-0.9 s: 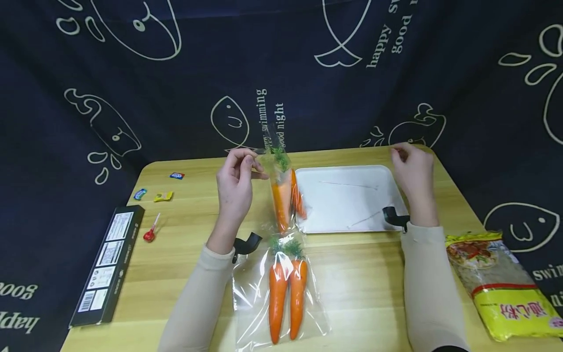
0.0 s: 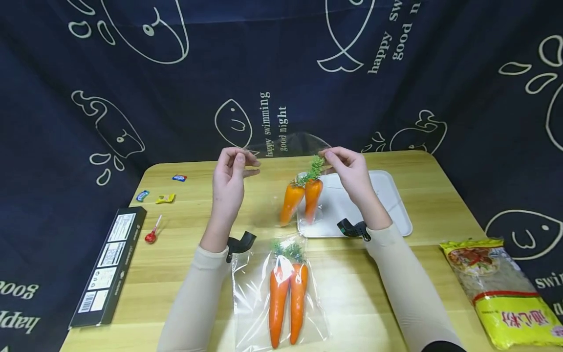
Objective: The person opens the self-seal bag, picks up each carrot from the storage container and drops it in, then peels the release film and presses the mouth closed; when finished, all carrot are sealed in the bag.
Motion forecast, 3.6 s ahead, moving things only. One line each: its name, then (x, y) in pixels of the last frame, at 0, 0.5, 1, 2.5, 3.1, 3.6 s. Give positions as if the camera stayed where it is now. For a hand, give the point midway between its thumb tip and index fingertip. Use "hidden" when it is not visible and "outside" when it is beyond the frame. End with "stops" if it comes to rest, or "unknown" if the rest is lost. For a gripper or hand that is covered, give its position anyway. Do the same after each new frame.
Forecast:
clear self-seal bag with two carrots: (297, 191) (300, 190) (298, 199) (298, 201) (310, 212) (349, 238)
left hand: (252, 154) (266, 162) (262, 167) (288, 172) (290, 178) (312, 199)
right hand: (327, 153) (339, 157) (345, 166) (321, 166) (346, 184) (378, 198)

